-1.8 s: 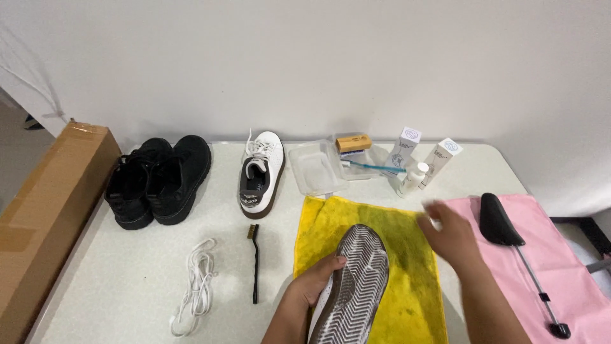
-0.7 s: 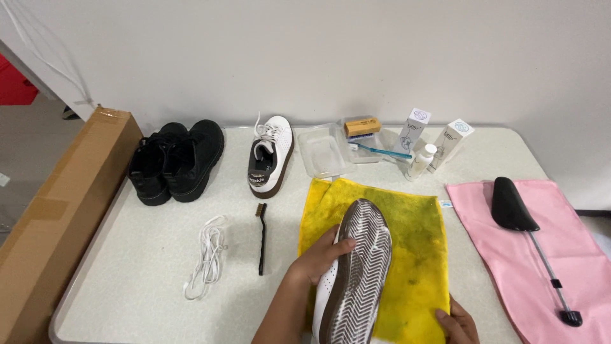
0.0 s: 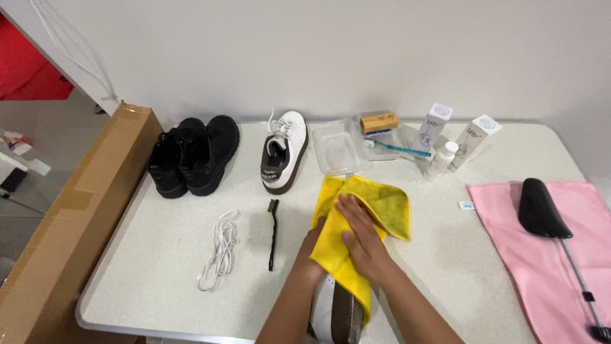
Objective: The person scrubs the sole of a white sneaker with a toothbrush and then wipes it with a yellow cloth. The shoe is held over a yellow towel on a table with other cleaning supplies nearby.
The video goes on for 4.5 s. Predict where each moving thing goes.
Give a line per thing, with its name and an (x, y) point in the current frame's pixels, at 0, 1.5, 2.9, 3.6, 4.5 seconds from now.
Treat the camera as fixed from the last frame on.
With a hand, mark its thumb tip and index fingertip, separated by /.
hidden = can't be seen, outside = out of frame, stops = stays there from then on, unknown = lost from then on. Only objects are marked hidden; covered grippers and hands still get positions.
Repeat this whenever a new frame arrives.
white sneaker with brown sole: (339, 291) (340, 288) (361, 273) (351, 274) (368, 280)
stained yellow cloth: (363, 225) (359, 216) (396, 236) (372, 239) (389, 246)
left hand: (352, 241)/(341, 226) (326, 219)/(338, 217) (357, 221)/(353, 224) (335, 218)/(340, 226) (394, 245)/(390, 226)
right hand: (345, 231)/(337, 204) (344, 239)/(335, 216) (438, 225)/(432, 210) (354, 197)/(358, 208) (431, 242)/(399, 235)

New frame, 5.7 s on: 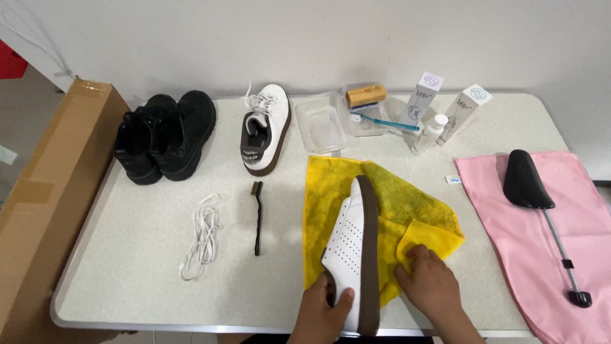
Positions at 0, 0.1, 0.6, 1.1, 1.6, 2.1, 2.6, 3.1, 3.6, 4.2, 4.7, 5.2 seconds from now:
white sneaker with brown sole: (353, 254) (344, 254) (336, 219) (331, 211) (333, 216) (328, 208) (331, 214) (330, 217) (330, 212) (336, 215) stops
stained yellow cloth: (391, 222) (390, 223) (383, 219) (366, 213) (370, 213) (356, 216) (367, 216) (376, 216) (368, 221) (376, 227) (386, 233) (370, 238)
left hand: (351, 288)/(344, 283) (333, 282)/(333, 266) (326, 237)/(324, 227) (343, 245)/(331, 230) (333, 245)/(329, 228) (327, 238)/(322, 228) (332, 245)/(328, 233) (314, 235)/(320, 227) (328, 237)/(321, 228) (307, 246)/(326, 223) (306, 234)/(324, 218) (313, 233)/(317, 223)
right hand: (396, 266)/(410, 256) (409, 266)/(413, 264) (399, 286)/(387, 279) (360, 264)/(366, 230) (373, 259)/(366, 272) (345, 281)/(355, 238) (363, 287)/(368, 257) (376, 270)/(372, 264) (345, 278)/(353, 270) (378, 259)/(367, 245) (391, 243)/(394, 219) (386, 245)/(384, 225)

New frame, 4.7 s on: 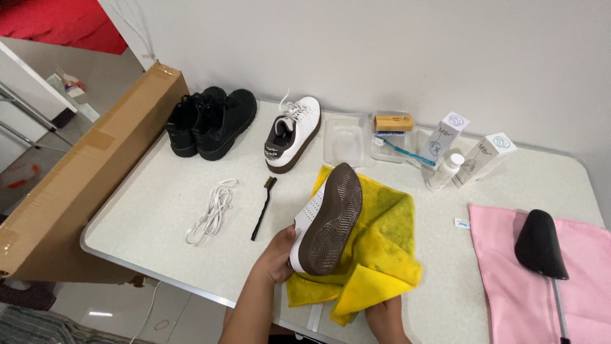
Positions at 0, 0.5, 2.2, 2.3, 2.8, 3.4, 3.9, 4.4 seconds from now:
stained yellow cloth: (372, 248) (355, 248) (361, 255) (361, 256) (348, 245) (344, 234) (337, 234) (337, 233)
right hand: (376, 261)/(387, 240) (370, 260)/(375, 243) (397, 343)/(449, 322) (407, 333)/(429, 320) (421, 302)/(422, 293) (336, 265)/(336, 256) (340, 268)/(333, 264) (346, 268)/(339, 269)

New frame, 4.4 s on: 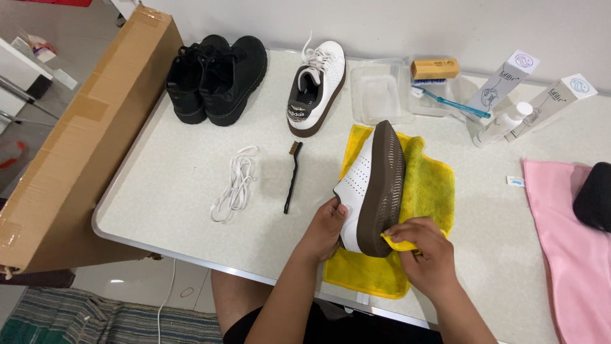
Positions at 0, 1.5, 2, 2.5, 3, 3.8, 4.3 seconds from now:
right hand: (399, 239)/(393, 242) (400, 256)/(398, 246) (404, 251)/(394, 247) (410, 250)/(397, 244) (421, 249)/(402, 241) (396, 241)/(398, 234) (397, 245)/(388, 237)

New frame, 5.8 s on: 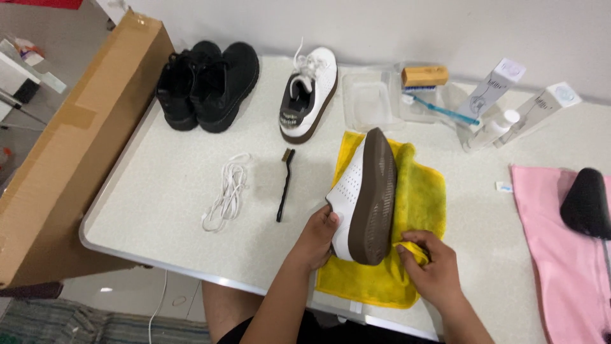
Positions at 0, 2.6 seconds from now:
stained yellow cloth: (401, 215) (397, 198)
left hand: (334, 214)/(351, 203) (325, 190)/(339, 193)
right hand: (401, 248)/(404, 237) (372, 237)/(375, 233)

